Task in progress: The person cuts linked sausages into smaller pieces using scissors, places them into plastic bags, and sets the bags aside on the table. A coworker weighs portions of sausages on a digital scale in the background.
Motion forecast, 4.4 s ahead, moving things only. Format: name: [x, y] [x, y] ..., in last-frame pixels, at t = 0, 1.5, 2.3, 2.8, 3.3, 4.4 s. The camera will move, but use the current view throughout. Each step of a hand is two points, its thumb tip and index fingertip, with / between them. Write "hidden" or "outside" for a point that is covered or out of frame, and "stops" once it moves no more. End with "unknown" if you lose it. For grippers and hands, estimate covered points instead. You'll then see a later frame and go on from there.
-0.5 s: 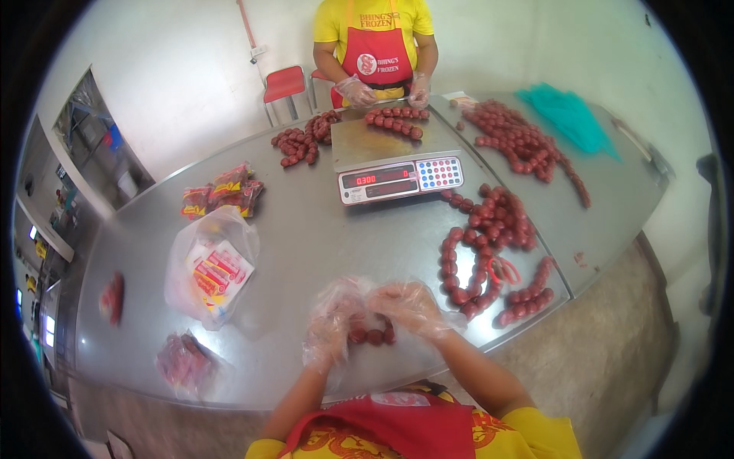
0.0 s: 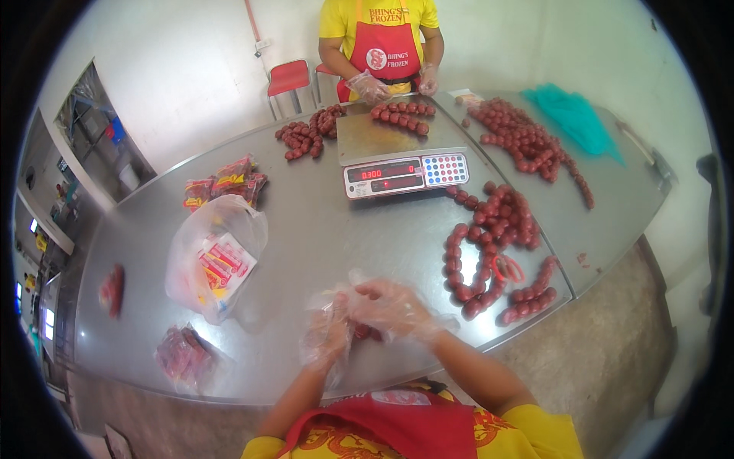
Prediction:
clear printed plastic sausage bag: [344, 312] [344, 268] [340, 293] [335, 290] [344, 331] [326, 293]
short string of red sausages: [365, 332] [365, 332] [365, 332] [341, 344] [342, 341] [320, 299]
left hand: [340, 295]/[347, 309] [309, 280]/[303, 277] [335, 300]/[327, 297] [340, 314]/[303, 283] [353, 367]/[330, 328] [340, 324]/[298, 280]
right hand: [357, 304]/[357, 308] [379, 280]/[383, 272] [364, 317]/[361, 305] [344, 307]/[357, 300] [362, 355]/[361, 327] [333, 287]/[339, 282]

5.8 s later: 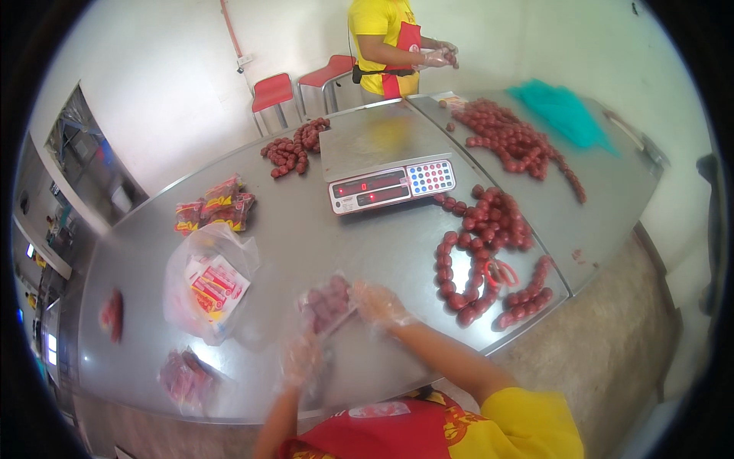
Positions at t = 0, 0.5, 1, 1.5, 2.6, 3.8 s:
clear printed plastic sausage bag: [326, 306] [329, 324] [318, 312] [332, 374] [176, 366] [176, 366]
short string of red sausages: [327, 306] [329, 322] [319, 312] [333, 374] [173, 367] [173, 367]
left hand: [321, 346]/[315, 328] [348, 348]/[342, 327] [316, 342]/[301, 320] [300, 395]/[298, 378] [153, 383]/[151, 379] [152, 406]/[141, 400]
right hand: [350, 301]/[350, 295] [341, 333]/[338, 330] [351, 322]/[349, 319] [338, 349]/[333, 345] [248, 188]/[261, 191] [218, 204]/[229, 198]

